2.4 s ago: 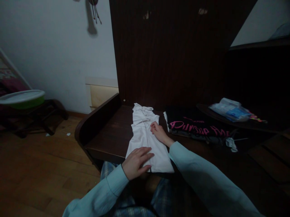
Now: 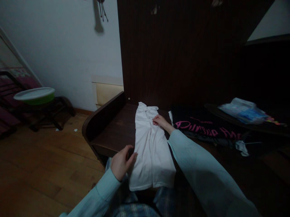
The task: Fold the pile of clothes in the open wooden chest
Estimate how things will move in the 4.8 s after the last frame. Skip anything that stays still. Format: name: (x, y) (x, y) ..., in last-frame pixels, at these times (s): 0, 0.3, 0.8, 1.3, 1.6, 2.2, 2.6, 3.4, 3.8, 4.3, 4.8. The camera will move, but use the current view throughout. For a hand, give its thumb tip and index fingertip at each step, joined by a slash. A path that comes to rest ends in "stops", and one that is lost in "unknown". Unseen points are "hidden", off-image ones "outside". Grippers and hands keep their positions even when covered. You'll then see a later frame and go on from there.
white T-shirt: (151, 145) (151, 140) (151, 140) (150, 138) (150, 139) (152, 138) (151, 139) (150, 139) (151, 139) (152, 153) (149, 141)
left hand: (136, 153)/(134, 149) (155, 152)/(153, 151) (156, 155)/(158, 153) (155, 160)/(155, 149) (154, 158)/(154, 151) (151, 153)/(154, 145) (147, 175)/(157, 160) (128, 162)/(135, 156) (129, 159)/(138, 153) (133, 186)/(138, 182) (135, 134)/(135, 132)
right hand: (152, 120)/(153, 120) (150, 120)/(151, 119) (152, 116)/(151, 116) (146, 124)/(147, 119) (143, 131)/(146, 122) (145, 125)/(148, 119) unknown

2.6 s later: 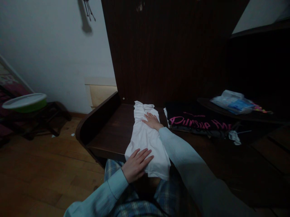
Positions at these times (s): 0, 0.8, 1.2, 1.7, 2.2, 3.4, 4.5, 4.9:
white T-shirt: (147, 137) (146, 137) (147, 137) (148, 151) (145, 139) (145, 139) (143, 142) (144, 142)
left hand: (145, 174)/(153, 157) (124, 163)/(131, 156) (126, 160)/(135, 153) (129, 186)/(135, 181) (131, 134)/(131, 132) (126, 160)/(123, 164) (118, 160)/(117, 162) (126, 170)/(127, 154)

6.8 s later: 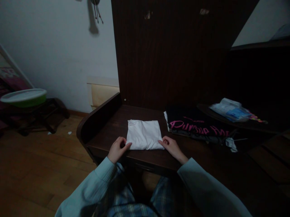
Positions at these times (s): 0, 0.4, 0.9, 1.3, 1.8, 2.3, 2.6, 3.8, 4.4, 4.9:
left hand: (131, 143)/(127, 145) (127, 147)/(125, 148) (127, 147)/(126, 149) (122, 144)/(121, 148) (132, 137)/(129, 141) (128, 131)/(125, 136) (132, 123)/(130, 125) (135, 118)/(133, 116) (117, 139)/(122, 136) (138, 150)/(135, 146)
right hand: (159, 141)/(162, 144) (164, 149)/(165, 150) (164, 149)/(164, 151) (169, 145)/(169, 148) (158, 136)/(161, 140) (160, 131)/(161, 132) (155, 124)/(156, 122) (153, 121)/(155, 115) (166, 150)/(161, 138) (149, 153)/(148, 148)

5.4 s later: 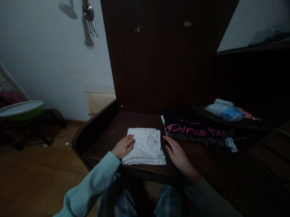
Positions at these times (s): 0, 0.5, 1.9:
white T-shirt: (145, 146) (145, 149) (175, 111)
left hand: (133, 143)/(135, 143) (139, 155)/(140, 146) (163, 113)/(160, 102)
right hand: (166, 145)/(162, 137) (161, 153)/(159, 143) (195, 110)/(193, 101)

